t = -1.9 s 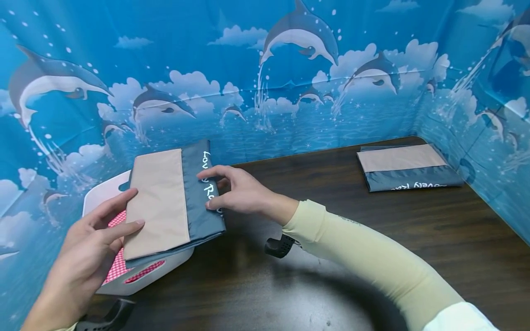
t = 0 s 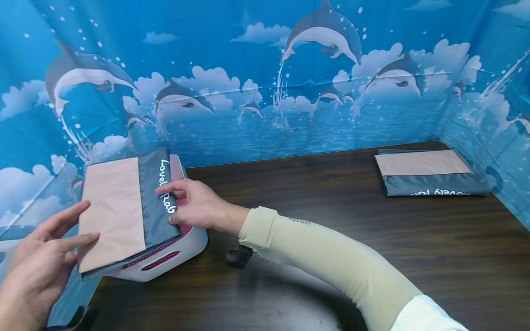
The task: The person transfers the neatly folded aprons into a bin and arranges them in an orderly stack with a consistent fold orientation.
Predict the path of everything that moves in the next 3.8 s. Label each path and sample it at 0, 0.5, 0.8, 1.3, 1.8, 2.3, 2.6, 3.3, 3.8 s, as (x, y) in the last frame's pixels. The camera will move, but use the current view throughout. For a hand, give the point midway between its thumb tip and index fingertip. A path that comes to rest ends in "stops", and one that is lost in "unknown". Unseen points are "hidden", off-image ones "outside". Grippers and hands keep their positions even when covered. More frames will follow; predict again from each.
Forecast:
folded beige and blue-gray apron: (130, 209) (133, 204) (137, 199) (138, 199) (136, 198) (136, 198) (134, 199) (161, 225) (161, 225)
left hand: (85, 212) (87, 207) (94, 202) (97, 203) (96, 203) (95, 203) (93, 204) (92, 207) (154, 205)
right hand: (155, 207) (157, 201) (161, 195) (164, 193) (162, 193) (160, 192) (159, 191) (179, 180) (216, 182)

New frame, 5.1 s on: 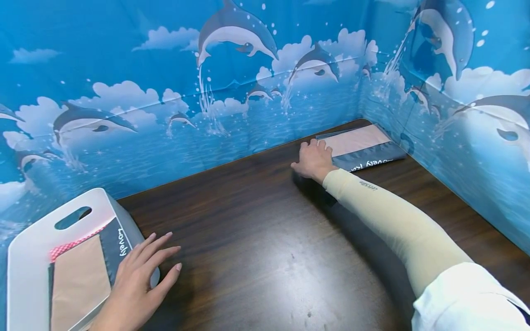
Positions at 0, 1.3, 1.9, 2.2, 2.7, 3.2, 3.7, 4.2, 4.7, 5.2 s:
folded beige and blue-gray apron: (359, 148) (345, 150) (305, 167) (289, 175) (269, 186) (265, 192) (265, 194) (261, 197) (261, 203) (262, 203)
left hand: (177, 258) (177, 257) (174, 258) (171, 255) (167, 251) (192, 241) (244, 237) (247, 245) (243, 232) (240, 222)
right hand: (292, 157) (304, 166) (279, 195) (270, 206) (260, 222) (259, 230) (259, 232) (260, 234) (263, 211) (266, 207)

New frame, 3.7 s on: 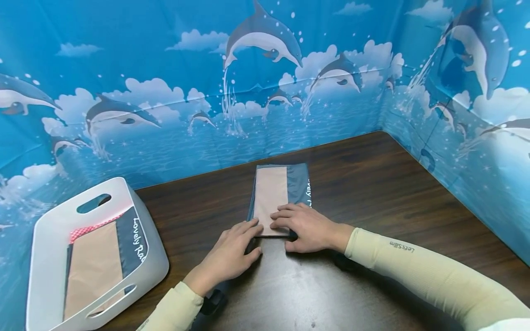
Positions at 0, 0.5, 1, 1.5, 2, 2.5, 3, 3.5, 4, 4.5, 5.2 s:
folded beige and blue-gray apron: (281, 198) (277, 200) (277, 206) (277, 207) (278, 215) (278, 216) (279, 216) (278, 216) stops
left hand: (256, 238) (257, 247) (255, 233) (253, 224) (245, 225) (244, 220) (247, 220) stops
right hand: (270, 235) (271, 237) (276, 214) (279, 211) (279, 220) (286, 204) (286, 204) (283, 210) stops

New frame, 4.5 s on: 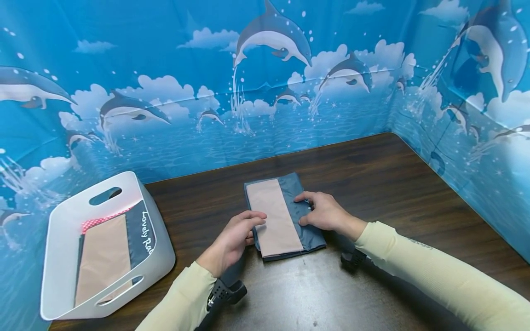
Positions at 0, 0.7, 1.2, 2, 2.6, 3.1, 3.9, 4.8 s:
folded beige and blue-gray apron: (282, 214) (281, 211) (267, 197) (258, 178) (253, 180) (244, 184) (220, 191) (192, 203)
left hand: (260, 219) (256, 220) (238, 205) (225, 185) (220, 189) (212, 192) (188, 200) (158, 213)
right hand: (289, 212) (290, 212) (279, 195) (273, 174) (268, 177) (258, 178) (237, 186) (212, 201)

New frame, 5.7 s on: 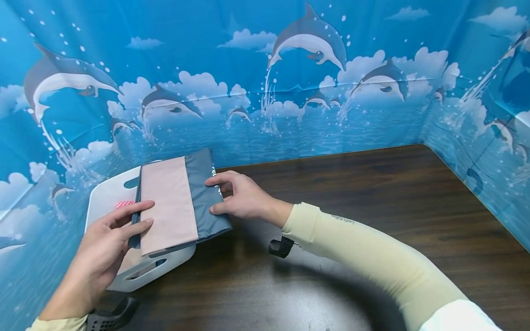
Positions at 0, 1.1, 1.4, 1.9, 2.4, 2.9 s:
folded beige and blue-gray apron: (180, 202) (129, 219) (127, 220) (128, 211) stops
left hand: (151, 207) (91, 225) (89, 225) (94, 217) stops
right hand: (201, 197) (151, 213) (150, 216) (151, 205) stops

